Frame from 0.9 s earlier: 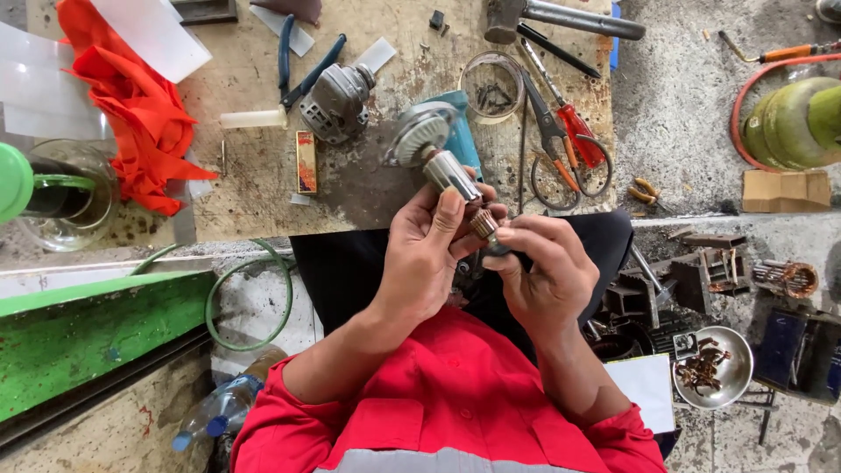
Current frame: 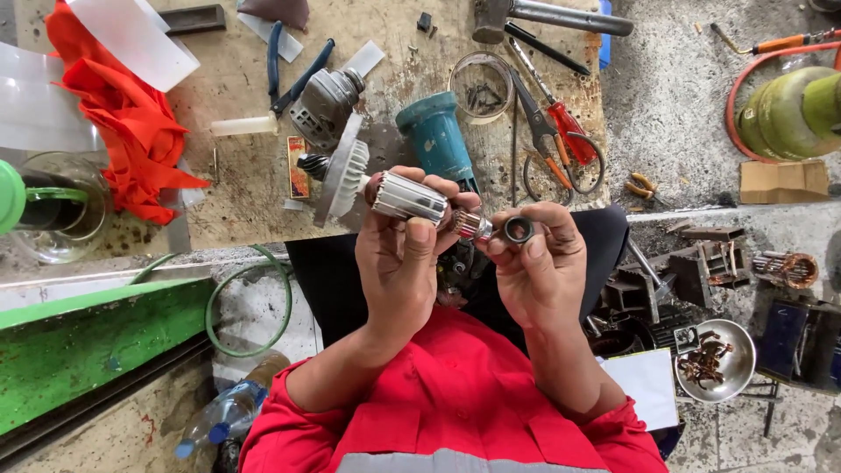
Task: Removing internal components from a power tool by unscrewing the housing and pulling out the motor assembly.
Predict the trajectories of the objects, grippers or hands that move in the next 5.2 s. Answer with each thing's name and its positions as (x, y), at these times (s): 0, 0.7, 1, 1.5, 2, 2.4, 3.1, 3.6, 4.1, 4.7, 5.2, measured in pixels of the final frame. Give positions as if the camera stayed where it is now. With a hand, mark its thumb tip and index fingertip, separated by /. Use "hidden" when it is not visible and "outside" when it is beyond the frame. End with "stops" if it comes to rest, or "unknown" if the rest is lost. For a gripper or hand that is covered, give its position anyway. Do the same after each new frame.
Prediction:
metal motor armature with fan and gear: (393, 193) (395, 214) (398, 219) (400, 232) (403, 241) (401, 236) (385, 153) (374, 155) stops
small black rubber bearing cap: (518, 230) (499, 253) (499, 250) (493, 262) (486, 260) (497, 260) (500, 258) (495, 248) stops
left hand: (419, 222)/(416, 176) (417, 239)/(403, 183) (421, 242)/(410, 189) (425, 251)/(411, 200) (434, 258)/(413, 212) (432, 252)/(415, 208) (411, 166)/(371, 157) (391, 175)/(355, 151) (422, 215)/(413, 196) (474, 245)/(477, 234) (477, 245)/(476, 235)
right hand: (535, 243)/(529, 214) (496, 275)/(526, 249) (493, 273)/(526, 253) (487, 278)/(520, 255) (493, 271)/(501, 243) (505, 270)/(503, 237) (494, 278)/(523, 252) (485, 262)/(515, 250) (482, 262)/(507, 235) (484, 261)/(495, 230) (493, 256)/(494, 228)

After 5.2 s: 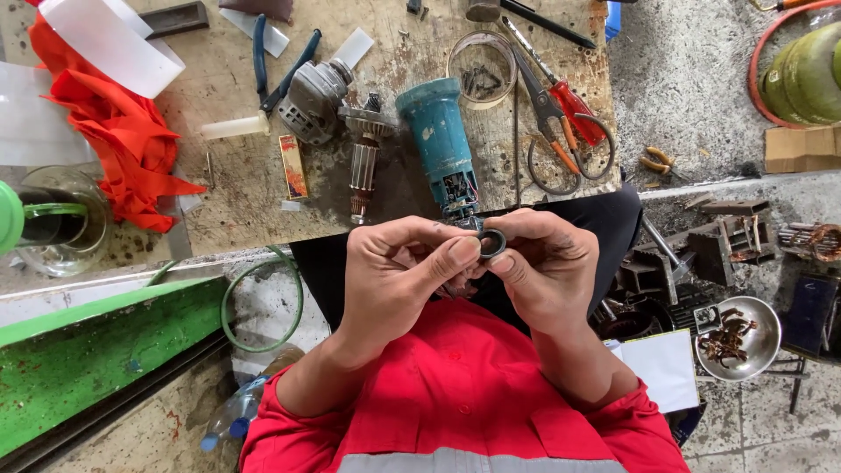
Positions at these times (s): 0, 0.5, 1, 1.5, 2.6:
metal motor armature with fan and gear: (364, 156) (364, 156) (364, 156) (364, 156) (383, 186)
small black rubber bearing cap: (489, 244) (481, 232) (470, 240) (489, 219) (480, 217)
left hand: (474, 246)/(473, 235) (466, 235)/(465, 221) (461, 235)/(466, 222) (387, 180)/(380, 159) (403, 219)/(395, 163)
right hand: (492, 255)/(493, 224) (483, 248)/(482, 216) (467, 255)/(482, 232) (480, 229)/(499, 210) (470, 243)/(493, 212)

